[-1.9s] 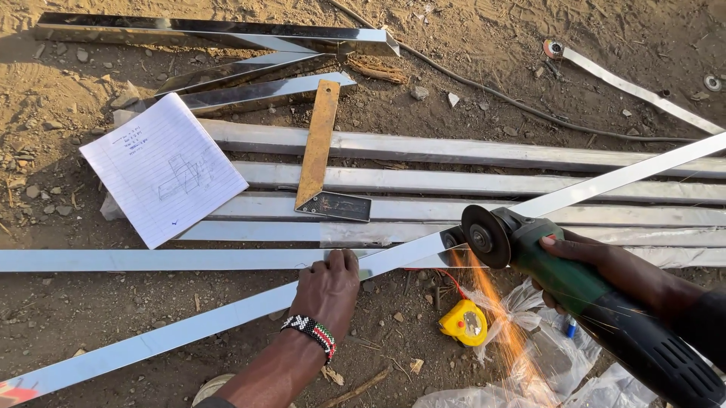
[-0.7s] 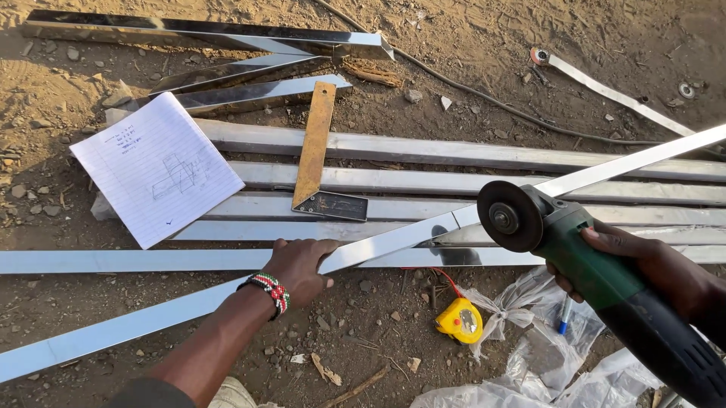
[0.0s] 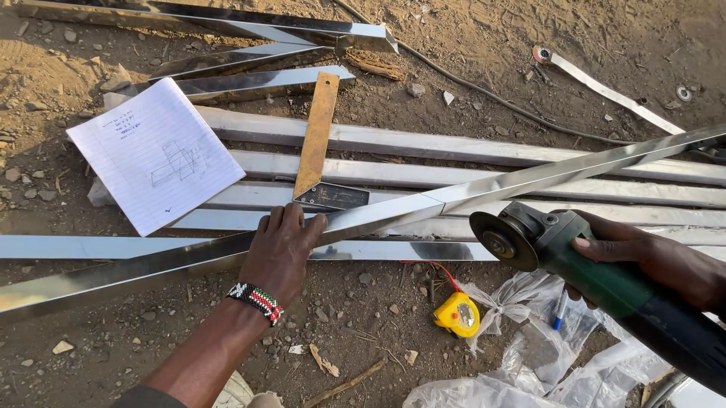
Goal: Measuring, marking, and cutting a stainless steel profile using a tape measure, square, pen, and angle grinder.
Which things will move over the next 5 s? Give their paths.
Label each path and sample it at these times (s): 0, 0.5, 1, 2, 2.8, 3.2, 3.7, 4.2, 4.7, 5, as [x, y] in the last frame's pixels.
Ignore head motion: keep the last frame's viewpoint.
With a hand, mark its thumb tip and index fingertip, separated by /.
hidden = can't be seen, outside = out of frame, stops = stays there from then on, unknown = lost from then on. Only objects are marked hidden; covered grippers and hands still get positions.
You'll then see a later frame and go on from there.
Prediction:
green and black angle grinder: [607, 283] [566, 232] [538, 211] [534, 215] [535, 221] [534, 219] [529, 217] [518, 212] stops
long polished stainless steel square tube: [380, 215] [361, 224] [351, 226] [348, 229] [351, 229] [350, 229] [346, 230] stops
left hand: [277, 249]/[320, 219] [274, 253]/[307, 227] [284, 248]/[307, 229] [279, 249]/[303, 231] stops
right hand: [575, 244]/[554, 249] [515, 210]/[491, 185] [486, 195]/[487, 207] [478, 192]/[469, 197] [482, 197]/[473, 202] [480, 194]/[475, 205] [475, 192]/[469, 202] [466, 184]/[463, 195] [458, 181]/[450, 187] [458, 183]/[453, 193]

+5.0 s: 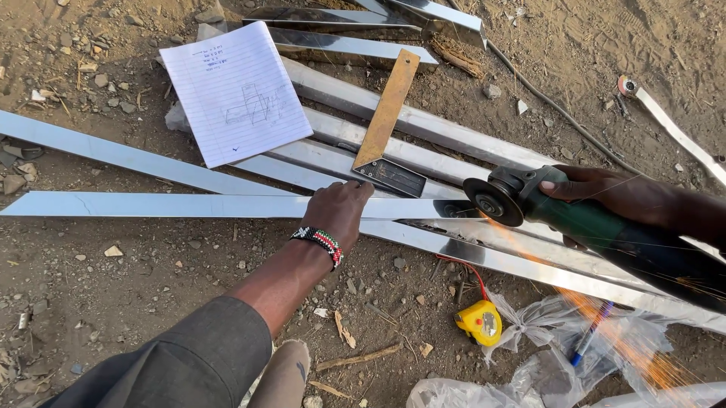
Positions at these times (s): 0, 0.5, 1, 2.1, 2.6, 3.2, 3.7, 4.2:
green and black angle grinder: [596, 227] [607, 240] [596, 235] [585, 228] [624, 300] [639, 314] [607, 259] [609, 259]
left hand: [337, 209]/[363, 193] [340, 207]/[364, 192] [341, 210]/[364, 192] [347, 203]/[361, 184] [337, 224]/[321, 205] [308, 220]/[332, 204] stops
right hand: [543, 187]/[529, 196] [559, 202]/[548, 212] [552, 198]/[545, 210] [541, 188]/[537, 203] [607, 250]/[584, 258] [605, 264]/[584, 246] [576, 228]/[558, 194] [567, 230]/[552, 207]

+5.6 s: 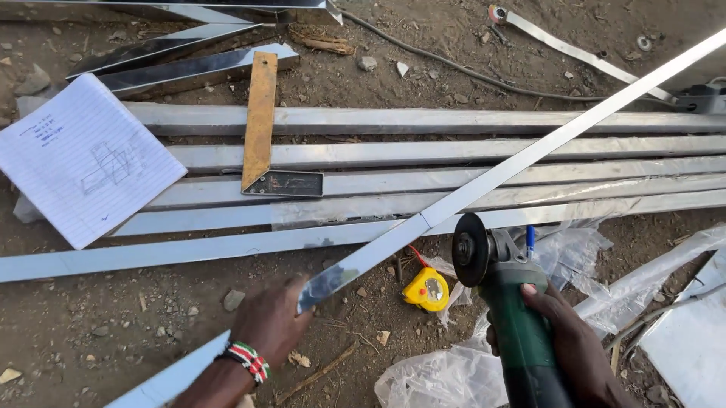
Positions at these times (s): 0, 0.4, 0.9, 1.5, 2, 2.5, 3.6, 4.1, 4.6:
green and black angle grinder: [518, 323] [576, 324] [557, 335] [538, 326] [537, 324] [530, 315] [530, 309] [528, 299] [528, 300]
long polished stainless steel square tube: [374, 252] [415, 267] [414, 270] [416, 273] [417, 272] [413, 273] stops
left hand: [305, 309]/[305, 281] [367, 333]/[355, 293] [363, 332]/[359, 321] [359, 332]/[360, 292] [360, 333]/[357, 293] [358, 341]/[355, 291] [357, 336]/[357, 290] [355, 325]/[354, 291] [363, 336]/[354, 289]
right hand: [525, 305]/[510, 285] [603, 289]/[546, 291] [539, 271]/[545, 263] [523, 290]/[539, 263] [523, 291]/[539, 265] [520, 283]/[540, 259] [523, 281]/[543, 255] [518, 271]/[540, 246] [517, 273]/[541, 247]

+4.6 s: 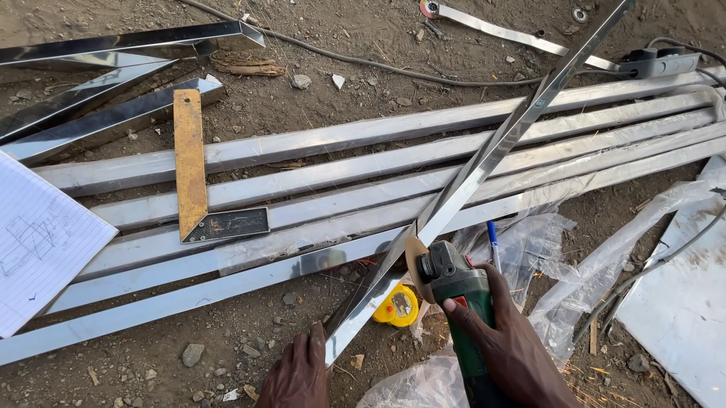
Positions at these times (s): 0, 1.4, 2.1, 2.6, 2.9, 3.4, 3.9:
green and black angle grinder: [471, 321] [469, 318] [468, 315] [463, 310] [465, 321] [459, 322] [475, 354]
left hand: [331, 367]/[315, 320] [321, 362]/[314, 322] [320, 362]/[315, 321] [322, 361]/[314, 322] [323, 369]/[314, 323] [324, 371]/[315, 324] [321, 363]/[311, 345]
right hand: [453, 297]/[482, 259] [448, 292]/[478, 251] [448, 292]/[479, 254] [443, 286]/[475, 249] [444, 283]/[474, 245] [440, 299]/[468, 263] [477, 313]/[476, 312]

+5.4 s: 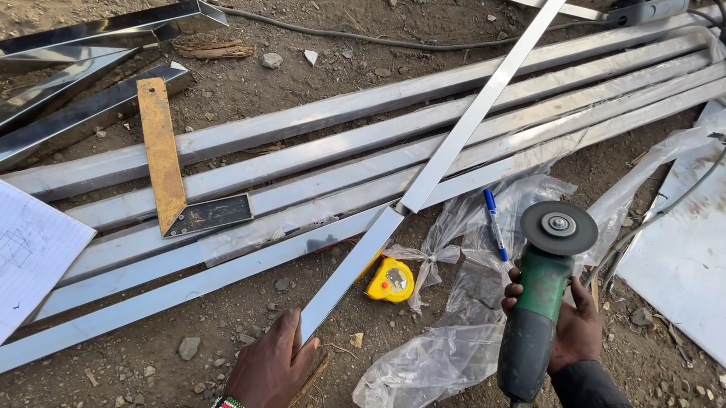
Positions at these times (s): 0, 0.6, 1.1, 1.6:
green and black angle grinder: [540, 297] [535, 294] [528, 295] [517, 301]
long polished stainless steel square tube: [346, 277] [343, 277] [338, 278] [326, 277]
left hand: [318, 338]/[302, 330] [315, 340]/[299, 330] [312, 339]/[290, 346] [293, 326]/[292, 319]
right hand: [572, 278]/[518, 262] [579, 269]/[519, 261] [560, 265]/[504, 265] [545, 276]/[483, 275]

